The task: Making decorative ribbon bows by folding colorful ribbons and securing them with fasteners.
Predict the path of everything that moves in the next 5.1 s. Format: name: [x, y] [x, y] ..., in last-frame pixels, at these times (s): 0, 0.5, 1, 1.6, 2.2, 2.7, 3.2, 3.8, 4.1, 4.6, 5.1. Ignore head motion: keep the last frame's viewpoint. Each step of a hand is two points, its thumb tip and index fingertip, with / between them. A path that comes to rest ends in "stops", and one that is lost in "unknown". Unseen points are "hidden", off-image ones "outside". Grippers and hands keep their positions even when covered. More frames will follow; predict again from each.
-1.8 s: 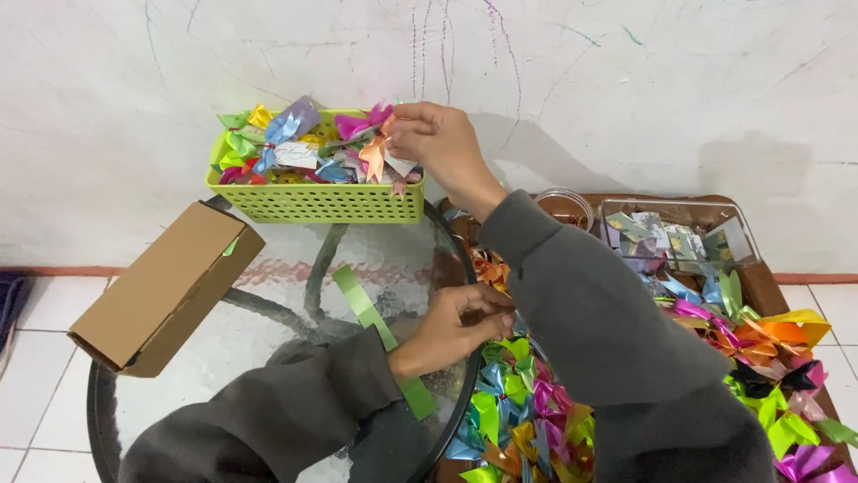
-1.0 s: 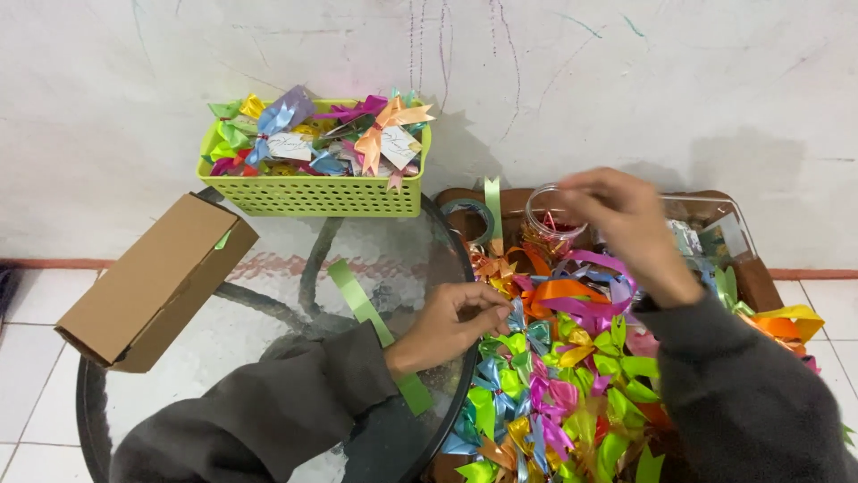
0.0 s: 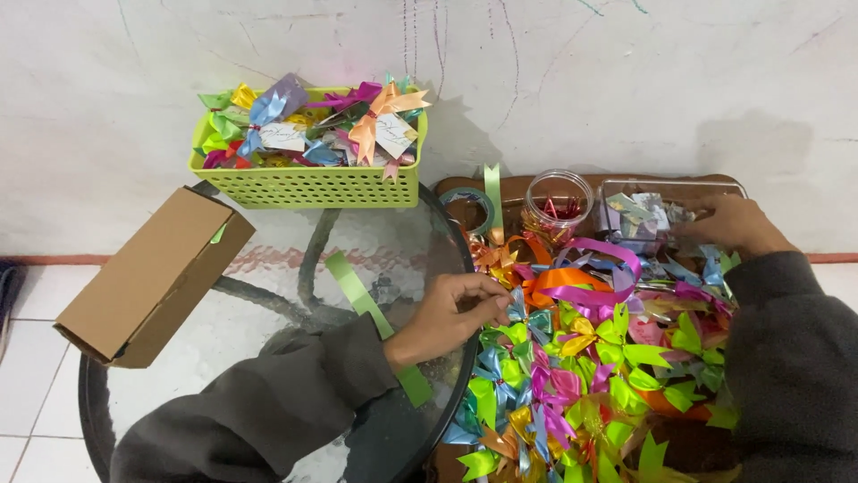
small paper gift tag: hidden hidden [724, 190] [519, 284] [516, 297] [494, 284] [479, 271] [472, 283] [469, 269] stops
left hand: [506, 300]/[514, 303] [506, 300]/[514, 304] [506, 300]/[514, 305] [518, 299]/[520, 285] [511, 297]/[512, 295] [484, 270]/[488, 277] [467, 260]/[458, 273] [486, 264]/[473, 271] [480, 267]/[472, 268] [475, 270]/[487, 252] [476, 270]/[498, 261]
right hand: [669, 230]/[684, 208] [677, 227]/[681, 222] [697, 189]/[712, 189] [522, 310]/[529, 302] [524, 314]/[520, 268] [529, 322]/[527, 300] [512, 293]/[504, 281] [508, 289]/[496, 271] [522, 281]/[506, 266] [513, 292]/[512, 261] [507, 289]/[509, 275]

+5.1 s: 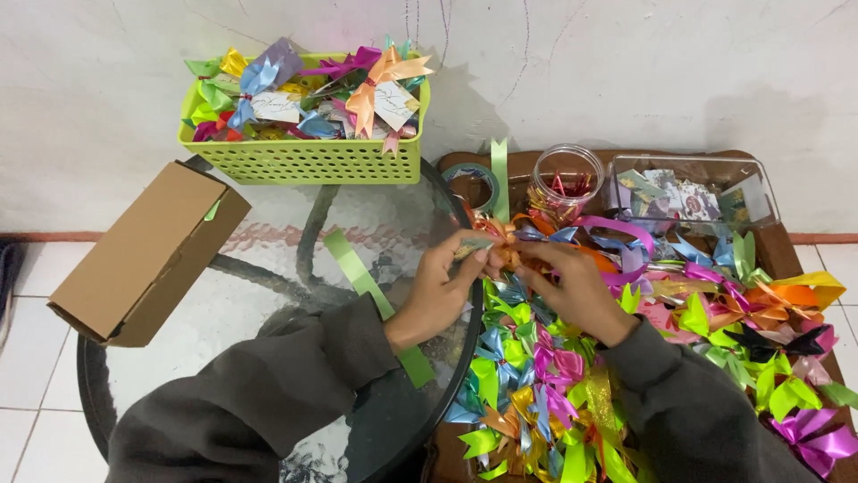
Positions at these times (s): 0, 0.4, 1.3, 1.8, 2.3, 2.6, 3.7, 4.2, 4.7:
small paper gift tag: [472, 248] [470, 250] [471, 251] [472, 252] [471, 258] [470, 265] [473, 269] stops
peach ribbon bow: [505, 247] [505, 251] [510, 251] [537, 248] [523, 247] [504, 250] [512, 258] stops
left hand: [480, 250]/[502, 240] [485, 251]/[503, 242] [488, 252]/[504, 243] [489, 251]/[505, 240] [502, 262]/[508, 251] [510, 264]/[515, 260] [509, 270]/[515, 269] [511, 273]/[516, 267] [515, 274]/[512, 270]
right hand: [511, 270]/[513, 255] [516, 272]/[518, 264] [516, 280]/[527, 269] [542, 262]/[532, 243] [529, 272]/[522, 258] [516, 282]/[516, 267] [521, 282]/[517, 267] [518, 277]/[519, 262] [514, 284]/[516, 272]

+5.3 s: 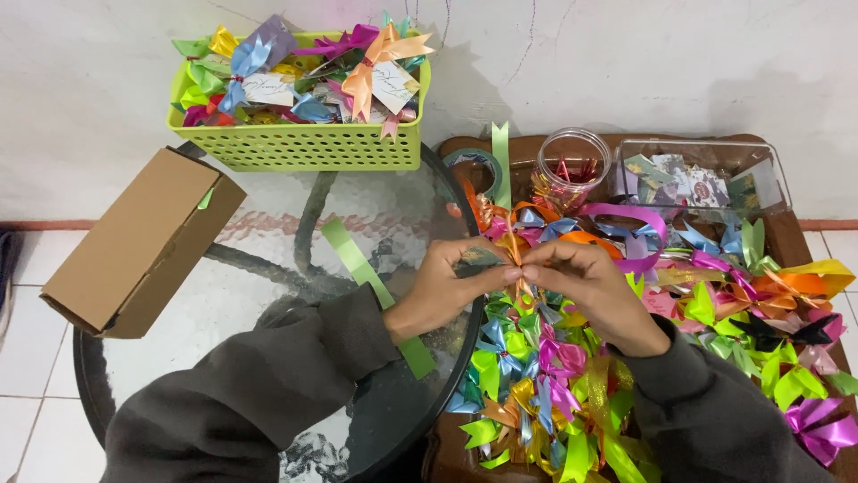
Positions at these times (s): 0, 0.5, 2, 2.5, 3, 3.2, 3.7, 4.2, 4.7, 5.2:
small paper gift tag: [483, 256] [486, 260] [504, 249] [511, 244] stops
peach ribbon bow: [516, 255] [522, 251] [532, 253] [541, 248] [540, 247] [539, 246] [540, 248] [536, 248] [530, 249] [529, 249]
left hand: [523, 271]/[518, 270] [518, 270]/[516, 264] [494, 244]/[523, 225] [500, 247]/[509, 235] [509, 256]/[517, 237] [507, 254]/[516, 234] [492, 242]/[504, 232] [501, 253]/[504, 228] [506, 254]/[515, 231] [501, 252]/[517, 237]
right hand: [520, 273]/[510, 270] [516, 277]/[519, 269] [509, 273]/[512, 254] [523, 267]/[530, 252] [517, 271]/[524, 258] [517, 263]/[518, 251] [528, 263]/[524, 253] [521, 270]/[521, 260] stops

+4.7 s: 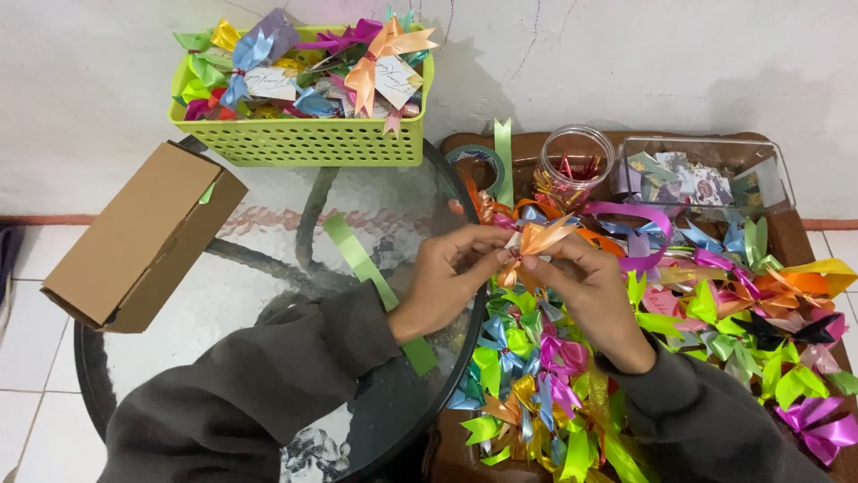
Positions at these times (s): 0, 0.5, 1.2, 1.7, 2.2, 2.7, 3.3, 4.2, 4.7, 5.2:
small paper gift tag: [513, 244] [515, 245] [526, 249] [544, 255] [552, 255] [545, 259] [546, 265] stops
left hand: [509, 250]/[517, 228] [504, 248]/[520, 234] [511, 256]/[522, 235] [505, 253]/[519, 237] [510, 255]/[516, 241] [505, 251]/[518, 243] [507, 256]/[519, 260] [507, 264]/[508, 266] [507, 263]/[511, 267] [510, 254]/[519, 259]
right hand: [517, 266]/[512, 258] [516, 260]/[517, 257] [517, 260]/[532, 245] [525, 266]/[525, 259] [526, 256]/[527, 251] [533, 258]/[530, 251] [529, 266]/[522, 256] [521, 274]/[526, 275] [523, 274]/[520, 267] [520, 261]/[525, 266]

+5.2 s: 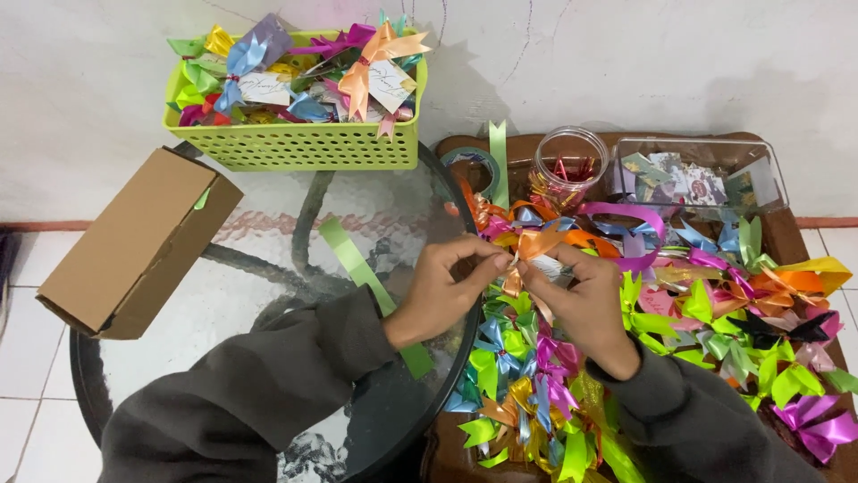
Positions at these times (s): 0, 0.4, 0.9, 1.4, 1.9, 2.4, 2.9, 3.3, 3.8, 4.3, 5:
small paper gift tag: [546, 268] [548, 267] [545, 271] [545, 271] [545, 268] [547, 270] [548, 268] [551, 267] [549, 266] [534, 250] [540, 281]
peach ribbon bow: [526, 259] [525, 259] [523, 261] [520, 263] [517, 260] [519, 266] [518, 266] [519, 265] [518, 267] [507, 253] [521, 271]
left hand: [505, 255]/[514, 261] [502, 253]/[510, 256] [514, 262]/[514, 257] [516, 260]/[517, 262] [505, 257]/[511, 262] [509, 261]/[517, 264] [507, 264]/[510, 267] [512, 263]/[514, 274] [516, 268]/[512, 279] [504, 252]/[500, 263] [519, 275]/[512, 285]

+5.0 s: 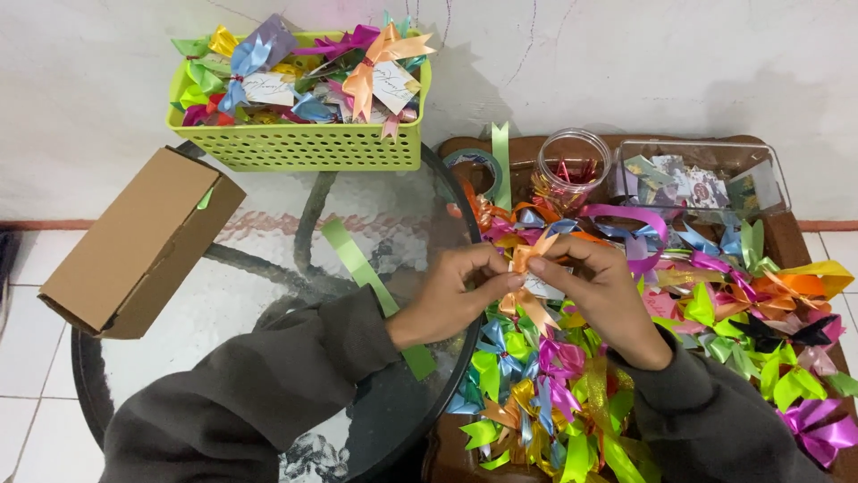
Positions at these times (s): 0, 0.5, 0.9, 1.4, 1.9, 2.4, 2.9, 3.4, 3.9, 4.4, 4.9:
small paper gift tag: [543, 283] [542, 283] [544, 265] [542, 264] [521, 240] [525, 224] [539, 237] [537, 157] [428, 64] [371, 36] [381, 34]
peach ribbon bow: [524, 272] [521, 275] [517, 266] [516, 264] [500, 244] [502, 237] [515, 250] [509, 172] [402, 77] [346, 54] [354, 53]
left hand: [522, 276]/[515, 286] [519, 274]/[511, 286] [515, 264]/[511, 275] [512, 265]/[508, 273] [499, 244]/[493, 258] [502, 241]/[491, 247] [526, 269]/[505, 259] [527, 310]/[523, 293] [518, 303]/[521, 298] stops
right hand: [523, 267]/[528, 275] [539, 254]/[536, 266] [526, 271]/[525, 259] [518, 276]/[517, 270] [544, 265]/[537, 281] [539, 280]/[543, 297] [551, 248]/[542, 264] [567, 158]/[537, 178] [448, 72]/[442, 81] [388, 43]/[388, 53] [408, 44]/[405, 35]

